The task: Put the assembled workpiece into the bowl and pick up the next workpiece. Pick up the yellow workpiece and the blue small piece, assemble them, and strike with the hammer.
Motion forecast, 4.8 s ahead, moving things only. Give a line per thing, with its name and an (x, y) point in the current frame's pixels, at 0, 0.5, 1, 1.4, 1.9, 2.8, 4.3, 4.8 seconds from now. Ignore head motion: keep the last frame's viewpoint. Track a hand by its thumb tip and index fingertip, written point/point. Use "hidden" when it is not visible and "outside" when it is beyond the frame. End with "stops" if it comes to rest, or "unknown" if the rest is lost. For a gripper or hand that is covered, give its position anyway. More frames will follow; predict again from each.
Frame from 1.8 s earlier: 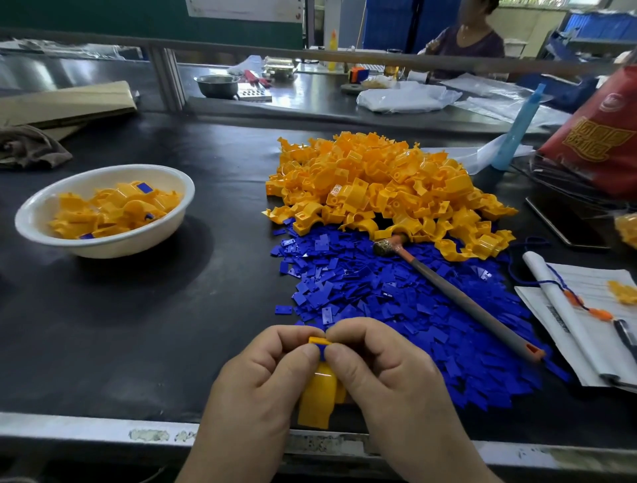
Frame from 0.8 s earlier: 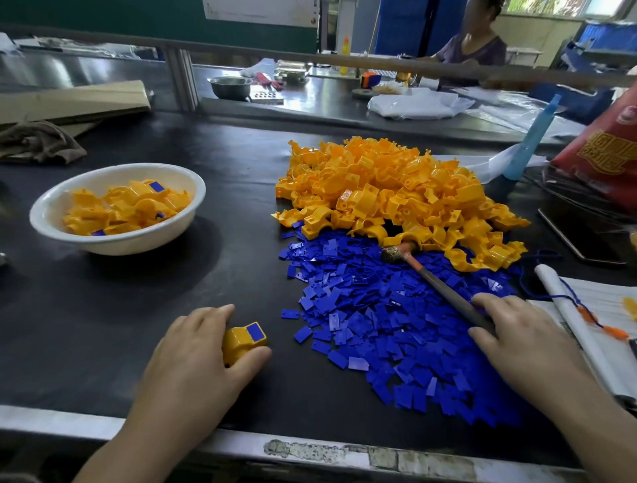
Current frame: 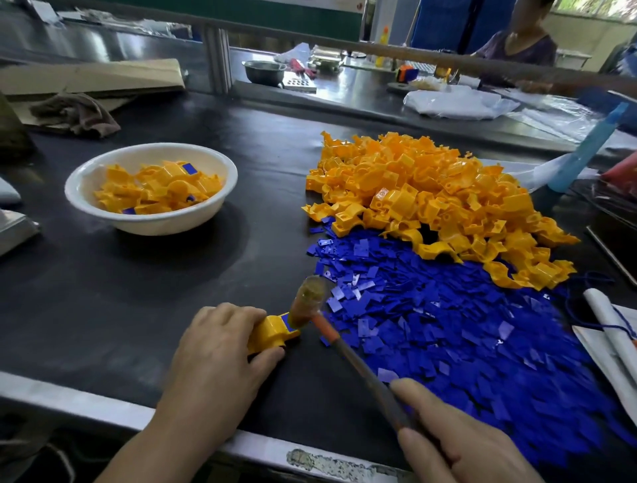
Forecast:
small hammer: (360, 370) (355, 369) (360, 349) (459, 295) (467, 278) (512, 321) stops
yellow clamp with blue insert: (271, 333) (272, 331) (274, 331) (270, 319) (129, 162) hidden hidden hidden
left hand: (284, 351)/(269, 322) (280, 354)/(264, 325) (282, 350)/(265, 325) (285, 333)/(270, 319) (170, 155)/(196, 182) (417, 461)/(392, 337) (383, 371)/(391, 346) (380, 374)/(373, 334)
right hand: (382, 409)/(389, 372) (407, 415)/(394, 367) (392, 401)/(377, 349) (483, 345)/(481, 303) (449, 353)/(459, 313) (427, 303)/(420, 292) (395, 227)/(383, 205) (421, 261)/(417, 238)

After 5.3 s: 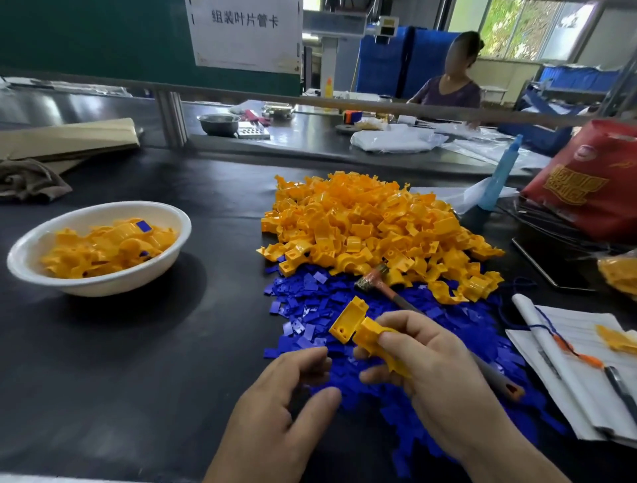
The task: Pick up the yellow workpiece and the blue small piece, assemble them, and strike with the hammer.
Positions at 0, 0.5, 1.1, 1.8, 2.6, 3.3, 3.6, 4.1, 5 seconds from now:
yellow plastic clamp: (381, 345) (341, 407) (260, 409) (293, 414) (288, 403) (315, 416) (316, 419) (314, 436) (318, 449)
small blue plate: hidden hidden hidden hidden (374, 351) (343, 385) (321, 395) (320, 398) (325, 408)
left hand: (338, 394)/(339, 353) (328, 405)/(357, 380) (263, 388)/(265, 374) (299, 398)/(303, 388) (308, 406)/(296, 367) (336, 410)/(317, 371) (331, 412)/(320, 371) (324, 421)/(327, 386) (316, 425)/(324, 398)
right hand: (375, 332)/(366, 325) (322, 420)/(314, 458) (356, 437)/(381, 351) (356, 363)/(364, 326) (376, 342)/(367, 361) (350, 387)/(344, 379) (327, 405)/(327, 395) (324, 402)/(311, 386) (324, 415)/(315, 398)

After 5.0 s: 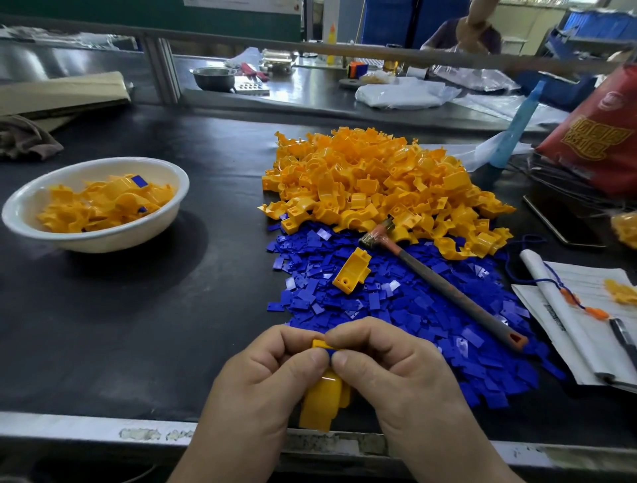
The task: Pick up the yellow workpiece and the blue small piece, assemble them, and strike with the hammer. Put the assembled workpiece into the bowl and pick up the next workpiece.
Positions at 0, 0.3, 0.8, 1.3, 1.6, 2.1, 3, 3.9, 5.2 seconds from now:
small hammer: (443, 288) (443, 288) (425, 273) (424, 249) (311, 310) (289, 322) (423, 250) (447, 279) (447, 279)
yellow plastic clamp: (322, 388) (297, 367) (224, 335) (230, 325) (238, 316) (235, 316) (188, 228) hidden hidden
small blue plate: (329, 352) (308, 341) (233, 311) (241, 305) (250, 302) (247, 298) hidden hidden hidden
yellow plastic clamp: (352, 270) (352, 270) (352, 270) (352, 270) (352, 270) (352, 270) (352, 270) hidden (330, 325)
left hand: (321, 366)/(329, 344) (305, 344)/(302, 328) (248, 340)/(211, 305) (241, 333)/(227, 310) (237, 338)/(226, 314) (235, 335)/(224, 312) (179, 241)/(184, 241) (256, 325)/(263, 303) (347, 312)/(338, 300)
right hand: (329, 358)/(319, 342) (337, 353)/(328, 320) (444, 295)/(445, 271) (446, 299)/(432, 298) (351, 346)/(343, 311) (332, 351)/(331, 308) (451, 301)/(437, 263) (324, 271)/(326, 256) (349, 294)/(329, 295)

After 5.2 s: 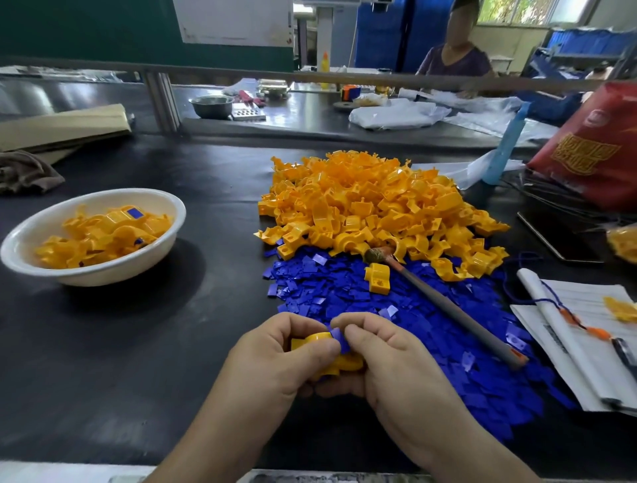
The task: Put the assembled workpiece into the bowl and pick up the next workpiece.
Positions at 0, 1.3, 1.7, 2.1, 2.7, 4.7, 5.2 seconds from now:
yellow plastic clamp: (326, 356) (301, 350) (309, 358) (317, 372) (313, 408) hidden hidden
small blue plate: (339, 340) (368, 334) (347, 347) (332, 353) (321, 377) hidden hidden
left hand: (340, 347)/(332, 332) (312, 404)/(302, 343) (315, 396)/(309, 352) (325, 413)/(318, 371) (310, 375)/(325, 358) unknown
right hand: (343, 325)/(322, 328) (361, 338)/(344, 329) (352, 354)/(327, 343) (333, 359)/(335, 356) (321, 383)/(312, 367) unknown

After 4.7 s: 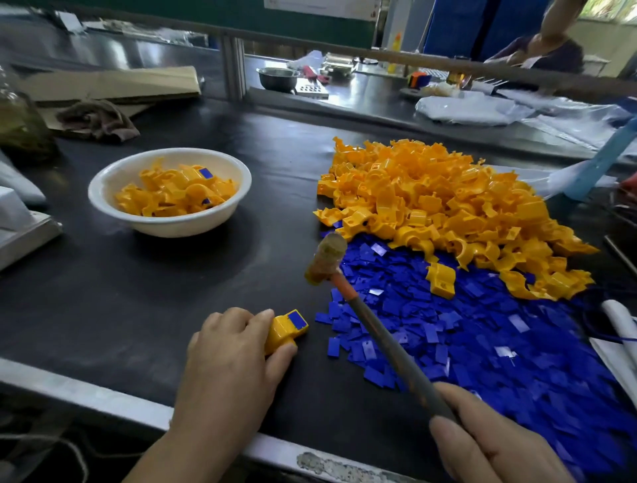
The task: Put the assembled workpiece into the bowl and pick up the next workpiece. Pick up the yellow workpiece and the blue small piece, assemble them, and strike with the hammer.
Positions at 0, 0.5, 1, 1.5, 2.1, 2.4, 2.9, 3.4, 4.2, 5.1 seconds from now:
small hammer: hidden hidden hidden (392, 334) (497, 317) (517, 342) stops
yellow plastic clamp: hidden hidden hidden (286, 325) (208, 167) stops
small blue plate: hidden hidden hidden (297, 317) (238, 220) (208, 171) stops
yellow plastic clamp: (441, 279) (441, 279) (441, 279) (441, 279) (441, 279) (441, 279) (441, 279) (450, 261) (402, 387) (360, 379)

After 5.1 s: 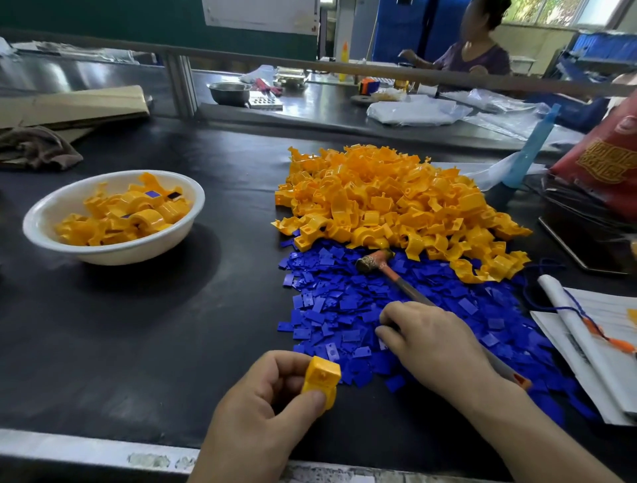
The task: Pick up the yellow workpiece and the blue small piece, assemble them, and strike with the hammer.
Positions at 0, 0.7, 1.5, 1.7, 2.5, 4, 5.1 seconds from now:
small hammer: (420, 299) (420, 299) (420, 299) (420, 299) (425, 304) (313, 358) (415, 310)
yellow plastic clamp: (320, 381) (332, 382) (340, 411) (336, 415) (244, 352) (253, 348) (160, 189)
small blue plate: hidden (341, 362) (339, 370) (336, 375) (258, 339) (264, 337) hidden
left hand: (332, 400)/(324, 361) (346, 386)/(345, 346) (338, 385)/(342, 366) (336, 395)/(343, 377) (265, 364)/(237, 326) (262, 358)/(243, 337) (143, 172)/(166, 177)
right hand: (372, 320)/(379, 322) (345, 370)/(333, 361) (340, 381)/(338, 364) (338, 382)/(336, 368) (438, 326)/(437, 307) (328, 375)/(323, 315) (427, 330)/(428, 293)

